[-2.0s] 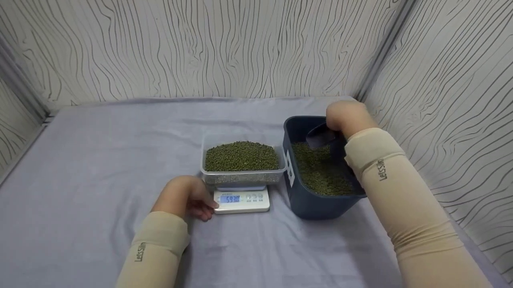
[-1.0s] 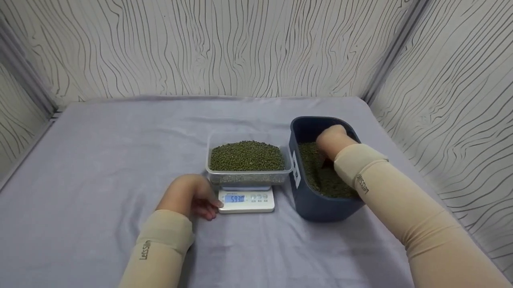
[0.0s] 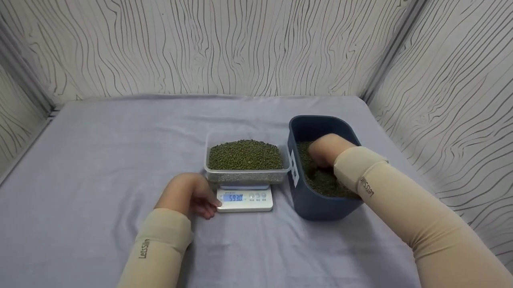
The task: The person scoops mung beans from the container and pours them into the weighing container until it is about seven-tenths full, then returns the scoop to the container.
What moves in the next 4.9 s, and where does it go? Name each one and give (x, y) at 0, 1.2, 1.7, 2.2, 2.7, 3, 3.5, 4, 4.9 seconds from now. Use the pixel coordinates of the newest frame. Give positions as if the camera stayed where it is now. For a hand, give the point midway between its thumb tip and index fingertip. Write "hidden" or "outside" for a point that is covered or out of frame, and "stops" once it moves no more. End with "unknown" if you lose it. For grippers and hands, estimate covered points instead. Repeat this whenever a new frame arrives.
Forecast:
black plastic scoop: hidden (322, 185) (321, 178) (322, 172) (323, 166) (324, 163) (325, 154) (330, 148) (335, 141)
right hand: (333, 167) (333, 179) (338, 171) (341, 162) (343, 156) (345, 154) (347, 149) (354, 144) (363, 142)

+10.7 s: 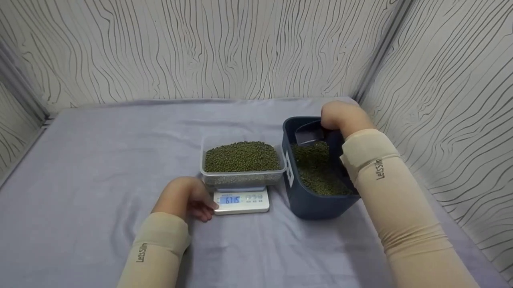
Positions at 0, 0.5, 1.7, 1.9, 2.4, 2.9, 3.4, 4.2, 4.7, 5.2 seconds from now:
black plastic scoop: hidden (305, 140) (305, 163) (306, 166) (307, 176) (313, 185) (317, 186) (320, 174) (320, 163) (321, 149)

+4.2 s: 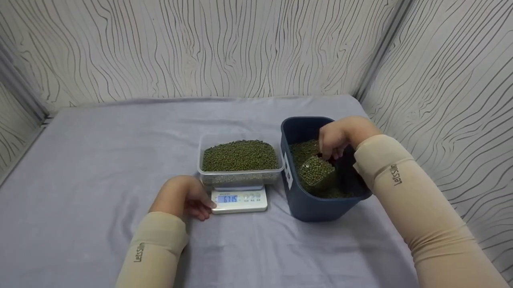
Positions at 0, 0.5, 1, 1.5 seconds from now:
black plastic scoop: (318, 173) (318, 162) (320, 148) (322, 142)
right hand: (333, 164) (337, 155) (340, 146) (342, 144)

